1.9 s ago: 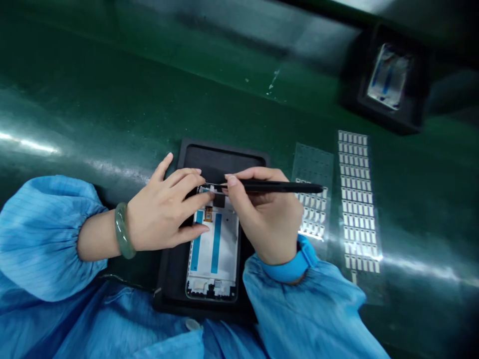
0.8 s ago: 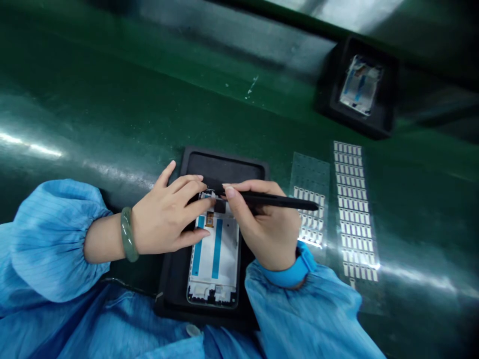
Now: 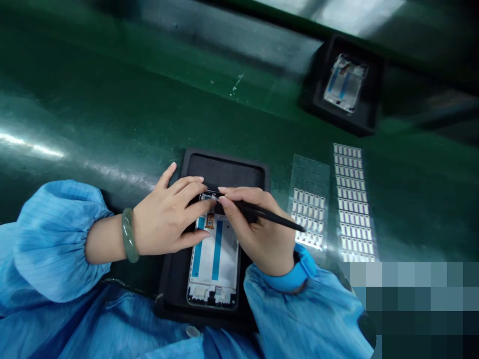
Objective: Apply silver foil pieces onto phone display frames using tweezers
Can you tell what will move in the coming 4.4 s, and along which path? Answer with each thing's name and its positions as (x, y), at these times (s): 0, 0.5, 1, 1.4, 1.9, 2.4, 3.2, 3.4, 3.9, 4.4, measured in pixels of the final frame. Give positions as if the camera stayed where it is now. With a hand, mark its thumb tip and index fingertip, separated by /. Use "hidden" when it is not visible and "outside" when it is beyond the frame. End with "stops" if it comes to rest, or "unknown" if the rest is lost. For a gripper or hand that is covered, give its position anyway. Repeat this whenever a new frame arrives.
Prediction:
black tweezers: (258, 211) (266, 204) (258, 203) (250, 196) (261, 190) (262, 191) (241, 193) (247, 191) (258, 188) (243, 193)
left hand: (208, 228)/(213, 203) (208, 228)/(214, 203) (208, 227)/(214, 203) (206, 227)/(213, 203) (206, 227)/(212, 203) (207, 229)/(212, 204) (199, 228)/(212, 207) (197, 228)/(210, 206) (199, 226)/(211, 206) (200, 226)/(213, 205)
right hand: (224, 201)/(225, 197) (230, 196)/(232, 189) (227, 196)/(228, 188) (221, 190)/(220, 186) (230, 189)/(232, 185) (230, 188)/(232, 185) (224, 192)/(221, 189) (227, 192)/(223, 188) (234, 189)/(232, 184) (225, 191)/(222, 189)

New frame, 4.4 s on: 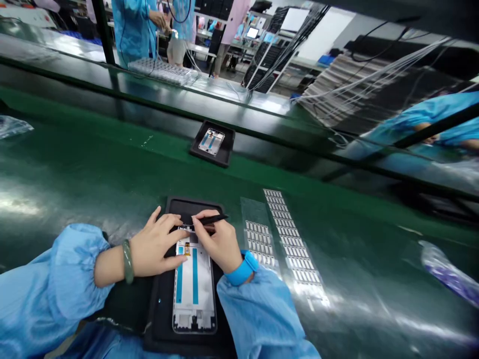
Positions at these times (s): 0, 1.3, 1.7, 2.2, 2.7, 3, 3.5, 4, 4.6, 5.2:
black tweezers: (207, 220) (296, 266) (285, 271) (269, 271) (255, 266) (272, 269) (327, 292) (341, 311) (289, 290) (290, 287)
black tray with phone display frame: (193, 273) (153, 236) (134, 203) (139, 127) (135, 121) stops
black tray with phone display frame: (213, 143) (213, 143) (213, 143) (213, 143) (192, 132) (198, 150) (201, 228) (210, 294) (203, 285) (203, 285)
left hand: (182, 254)/(190, 235) (188, 253)/(176, 235) (171, 203)/(162, 193) (130, 138)/(125, 132) (171, 150)/(170, 142) (181, 168)/(183, 160) (185, 276)/(182, 272) outside (255, 351)/(253, 309) (261, 356)/(251, 317)
right hand: (196, 220)/(194, 219) (260, 246)/(266, 241) (251, 253)/(255, 249) (242, 256)/(244, 256) (231, 252)/(229, 254) (246, 251)/(244, 250) (280, 265)/(286, 259) (310, 289)/(310, 284) (267, 280)/(271, 286) (273, 278)/(274, 280)

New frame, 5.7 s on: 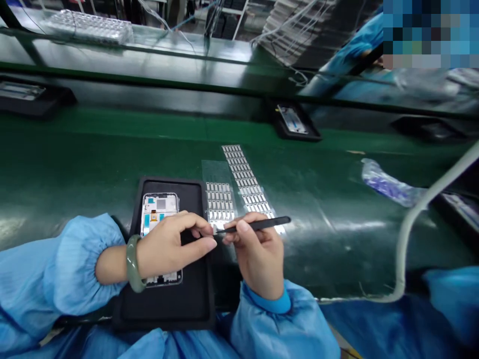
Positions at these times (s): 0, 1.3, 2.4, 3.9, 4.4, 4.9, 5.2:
black tweezers: (253, 226) (179, 180) (177, 182) (176, 183) stops
small silver foil piece: (214, 235) (152, 193) (151, 195) (147, 194) hidden hidden hidden
left hand: (211, 238)/(211, 237) (146, 221)/(146, 205) (147, 221)/(148, 206) (146, 217)/(156, 202) unknown
right hand: (238, 221)/(242, 221) (162, 179)/(173, 180) (158, 186)/(167, 187) (157, 188)/(161, 182) stops

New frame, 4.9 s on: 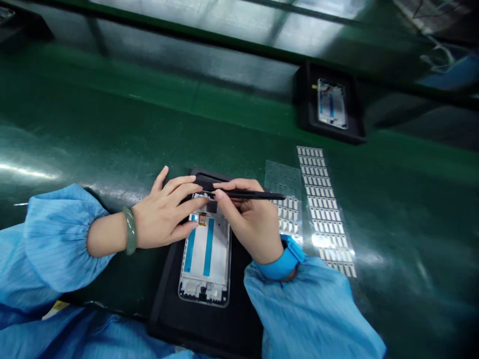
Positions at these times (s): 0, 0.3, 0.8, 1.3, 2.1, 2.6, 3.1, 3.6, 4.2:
left hand: (193, 218)/(207, 202) (194, 218)/(207, 201) (196, 219)/(206, 201) (195, 218)/(207, 201) (193, 218)/(207, 202) (195, 218)/(206, 201) (194, 218)/(205, 200) (192, 216)/(196, 203) (193, 216)/(196, 203)

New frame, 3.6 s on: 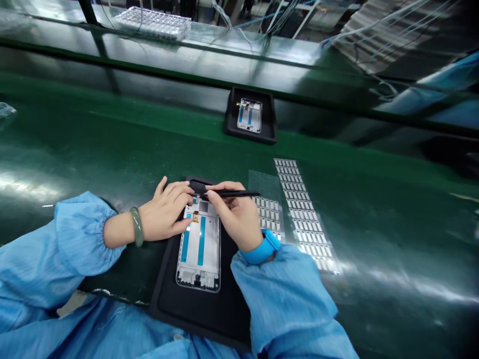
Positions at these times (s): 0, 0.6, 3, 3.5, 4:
black tweezers: (229, 193) (224, 194) (334, 255) (299, 247) (312, 248)
black tray with phone display frame: (251, 116) (251, 116) (202, 229) (202, 245) (202, 245)
small silver foil piece: hidden hidden (259, 233) (259, 233) (273, 248)
left hand: (188, 218)/(191, 207) (189, 218)/(192, 207) (180, 277)/(172, 278) (249, 287)/(253, 260) (252, 288)/(255, 260)
right hand: (210, 192)/(213, 189) (205, 193)/(205, 190) (307, 240)/(309, 241) (275, 237)/(280, 241) (296, 238)/(294, 242)

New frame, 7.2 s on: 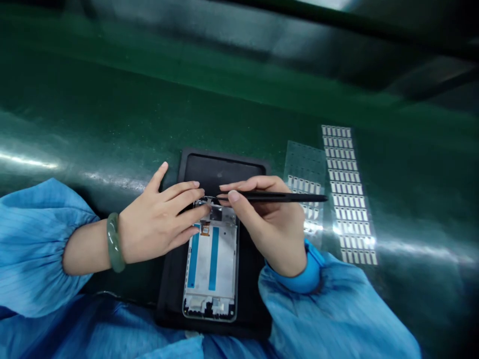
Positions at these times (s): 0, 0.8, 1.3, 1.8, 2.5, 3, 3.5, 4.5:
black tweezers: (269, 196) (268, 198) (263, 197) (262, 196) (264, 201) (253, 202) (265, 199) (268, 200)
right hand: (230, 192)/(240, 188) (228, 194)/(238, 190) (225, 194)/(233, 190) (223, 193)/(228, 189) (224, 196)/(229, 191) (221, 195)/(224, 193) (225, 194)/(234, 190) (227, 194)/(235, 191)

